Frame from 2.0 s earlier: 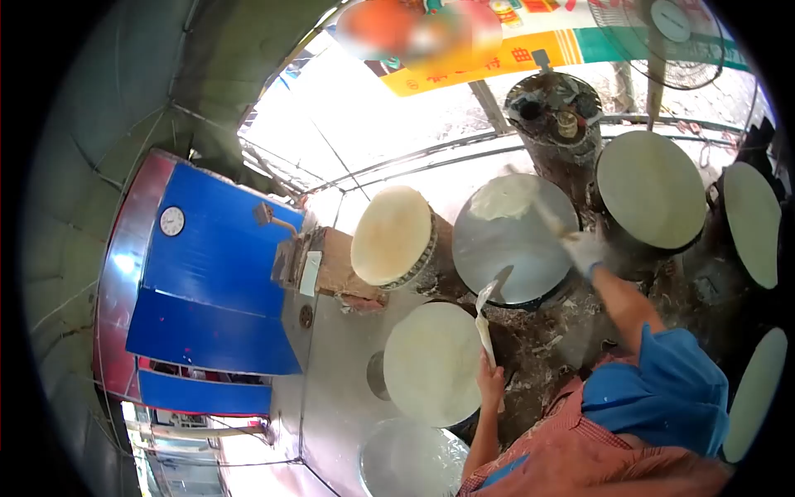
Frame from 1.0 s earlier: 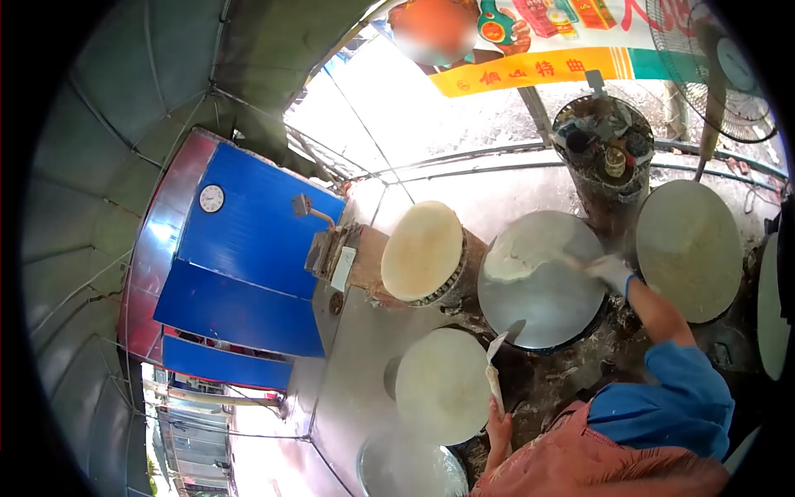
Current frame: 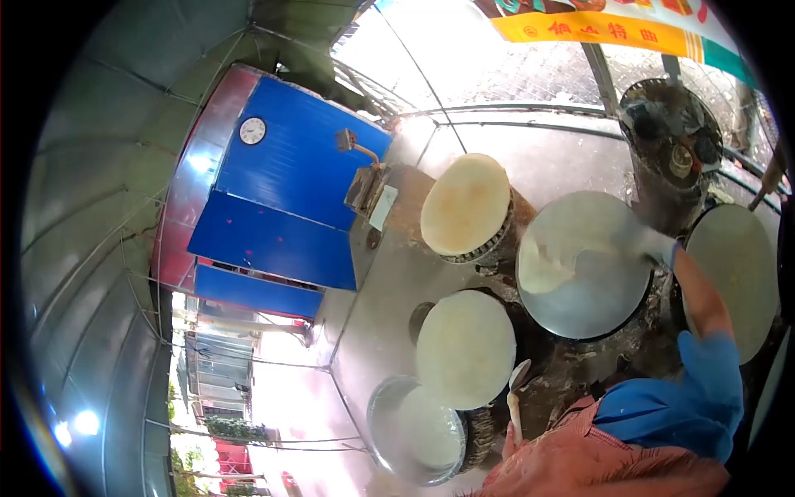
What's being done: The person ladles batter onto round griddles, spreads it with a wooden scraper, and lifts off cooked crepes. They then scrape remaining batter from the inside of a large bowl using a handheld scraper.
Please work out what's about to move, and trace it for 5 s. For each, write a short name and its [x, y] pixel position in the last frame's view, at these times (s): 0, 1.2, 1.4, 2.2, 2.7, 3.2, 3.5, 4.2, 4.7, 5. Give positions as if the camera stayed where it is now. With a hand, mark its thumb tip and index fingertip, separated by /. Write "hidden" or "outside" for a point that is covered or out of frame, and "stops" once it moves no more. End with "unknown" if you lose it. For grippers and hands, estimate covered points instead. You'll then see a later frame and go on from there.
metal ladle with wooden handle: [513, 400] [501, 427] [495, 430] [451, 465] [489, 443] [525, 418] [523, 421] [494, 417] [520, 349] [557, 339]
long wooden scraper: [594, 247] [635, 309] [670, 321] [612, 347] [617, 322] [620, 326] [636, 227] [654, 248] [631, 300] [604, 336]
left hand: [519, 429]/[515, 418] [508, 468]/[504, 451] [496, 466]/[489, 450] outside [486, 479]/[492, 472] [513, 457]/[516, 456] [513, 454]/[514, 457] [489, 443]/[484, 451] [518, 367]/[512, 377] [555, 352]/[549, 362]
right hand: [629, 252]/[629, 254] [689, 306]/[694, 306] [693, 359]/[695, 355] [623, 383]/[626, 381] [622, 355]/[628, 352] [640, 360]/[645, 355] [646, 273]/[647, 274] [654, 306]/[657, 303] [658, 330]/[663, 328] [623, 375]/[629, 370]

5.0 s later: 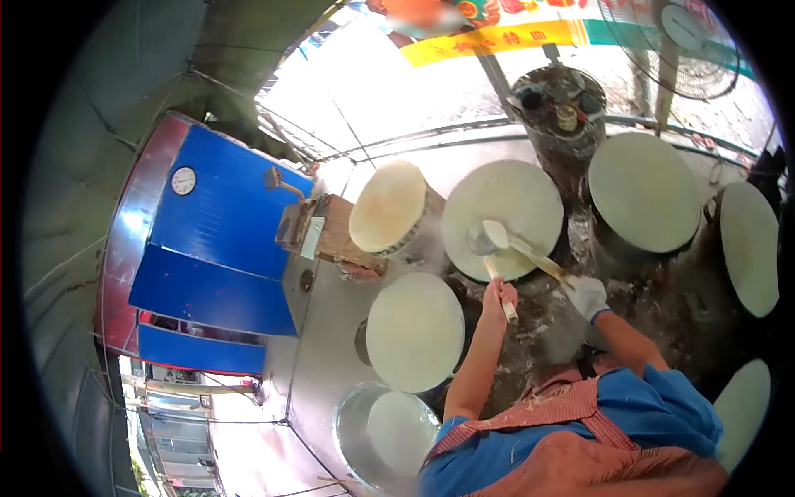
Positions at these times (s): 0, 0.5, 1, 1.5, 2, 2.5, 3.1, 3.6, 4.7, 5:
metal ladle with wooden handle: [492, 267] [510, 321] [624, 413] [665, 456] [669, 451] [685, 424] [682, 444] [637, 453] [408, 476] [410, 470]
long wooden scraper: [537, 258] [563, 309] [677, 485] outside hidden hidden hidden hidden [402, 476] [417, 480]
left hand: [495, 280]/[493, 291] [491, 346]/[501, 350] [605, 413]/[608, 424] [653, 448]/[649, 462] [655, 444]/[653, 457] [671, 426]/[673, 434] [676, 445]/[679, 451] [612, 464]/[617, 470] [413, 481]/[413, 480] [412, 474]/[412, 477]
right hand: [570, 286]/[573, 281] [580, 352]/[588, 344] outside outside unknown

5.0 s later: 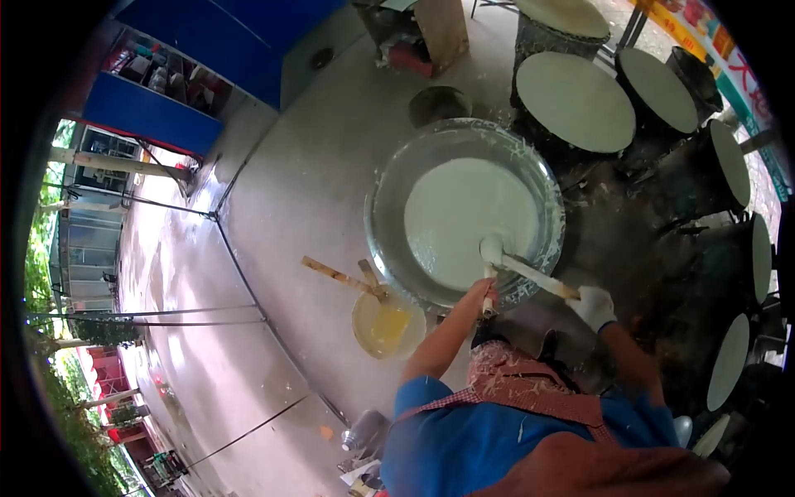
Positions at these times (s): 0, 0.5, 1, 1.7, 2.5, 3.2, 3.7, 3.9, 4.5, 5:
metal ladle with wooden handle: [491, 271] [485, 160] [574, 226] [678, 467] [705, 474] [687, 409] [708, 419] [692, 428] [686, 405] [670, 385]
long wooden scraper: [538, 277] [606, 160] [622, 292] outside [643, 492] [660, 471] outside [660, 483] [664, 479] [664, 465]
left hand: [491, 277]/[488, 284] [469, 298]/[461, 310] [528, 285]/[502, 303] [667, 462]/[668, 461] [696, 458]/[704, 462] [676, 391]/[687, 395] [690, 419]/[695, 415] [685, 423]/[683, 425] [672, 405]/[672, 406] [661, 385]/[658, 383]
right hand: [573, 301]/[585, 297] [641, 268]/[653, 249] [623, 367]/[623, 358] outside [630, 488]/[629, 485] [641, 476]/[639, 473] outside outside/[630, 496] stops

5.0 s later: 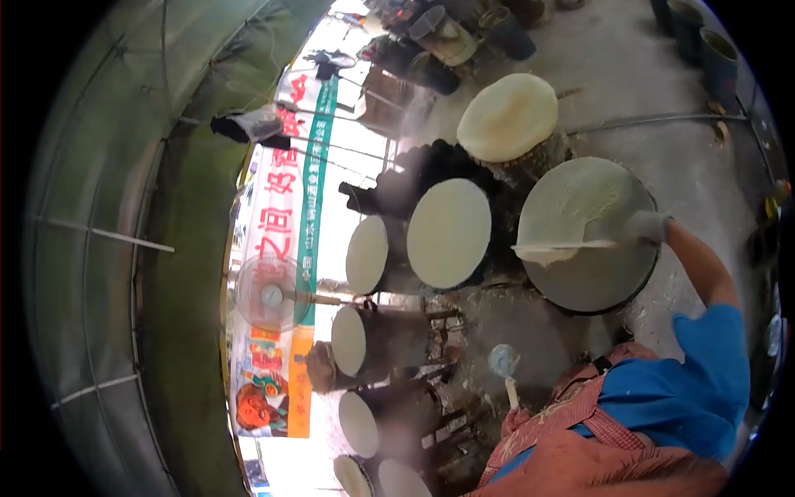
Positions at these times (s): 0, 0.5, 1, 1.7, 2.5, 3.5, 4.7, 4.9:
metal ladle with wooden handle: [511, 385] [507, 397] [498, 408] [459, 425] [523, 414] [504, 391] [506, 355] [486, 365]
long wooden scraper: [571, 245] [591, 269] [623, 287] [608, 328] [618, 289] [614, 291] [557, 319] [519, 327]
left hand: [514, 408]/[513, 419] [515, 422]/[513, 433] [500, 432]/[498, 442] [461, 462]/[470, 443] [514, 442]/[519, 442] [497, 427]/[510, 408] [511, 372]/[511, 378] [485, 381]/[490, 380]
right hand: [629, 240]/[634, 241] [646, 245]/[650, 245] [681, 274]/[679, 279] [609, 374]/[613, 368] [642, 330]/[646, 326] [637, 327]/[635, 323] [598, 380]/[601, 372] [566, 379]/[567, 365]

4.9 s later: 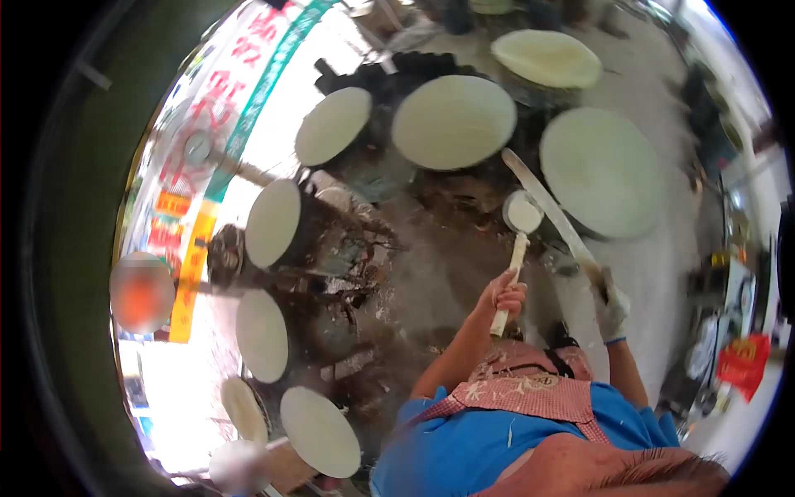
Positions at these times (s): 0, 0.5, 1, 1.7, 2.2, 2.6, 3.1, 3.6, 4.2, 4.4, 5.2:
metal ladle with wooden handle: [518, 248] [381, 281] [345, 309] [305, 204] [303, 148] [278, 159] [278, 194] [372, 237] [366, 249] [352, 271] [320, 291]
long wooden scraper: [555, 217] [410, 224] [329, 226] [376, 151] [322, 130] [305, 142] [310, 161] [468, 149] [428, 214] [419, 246] [313, 181]
left hand: [509, 271]/[519, 269] [387, 292]/[395, 304] [356, 321]/[366, 332] [304, 213]/[304, 222] [308, 148]/[307, 153] [278, 168]/[280, 176] [276, 216]/[275, 220] [364, 257]/[363, 265] [362, 272]/[355, 282] [351, 296]/[348, 304] [331, 302]/[334, 310]
right hand: [597, 287]/[605, 269] [478, 243]/[480, 242] [375, 208]/[383, 205] [411, 172]/[412, 177] [350, 138]/[352, 136] [337, 151]/[338, 151] [342, 167]/[346, 166] [481, 182]/[491, 184] [475, 237]/[480, 234] [460, 242]/[464, 238] [348, 181]/[353, 177]

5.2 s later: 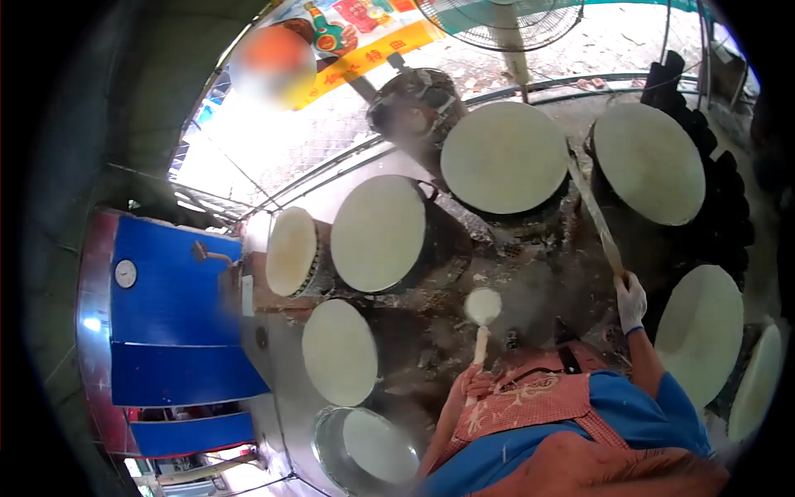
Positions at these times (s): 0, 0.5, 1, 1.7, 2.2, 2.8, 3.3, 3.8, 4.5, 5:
metal ladle with wooden handle: [481, 338] [452, 337] [428, 345] [453, 335] [454, 329] [425, 356] [402, 426] [386, 423] [385, 443] [383, 491]
long wooden scraper: [596, 214] [557, 254] [526, 241] [464, 209] [433, 84] [407, 30] [268, 207] [256, 191] [320, 263] [353, 345]
large round crepe: [504, 157] [504, 157] [504, 157] [501, 154] [492, 113] [467, 66] [359, 195] [274, 251] [292, 252] [292, 252]
left hand: [478, 363]/[472, 378] [444, 359]/[439, 374] [426, 366]/[425, 379] [461, 359]/[462, 374] [463, 351]/[466, 366] [436, 376]/[441, 390] [420, 440]/[427, 448] [396, 430]/[403, 436] [401, 461]/[405, 465] outside
right hand: [618, 279]/[624, 274] [592, 302]/[600, 295] [568, 287]/[580, 277] [518, 180]/[518, 173] [504, 80]/[507, 75] [430, 29]/[428, 17] [288, 188]/[289, 183] [275, 217]/[281, 221] [332, 275]/[339, 271] [382, 370]/[385, 370]

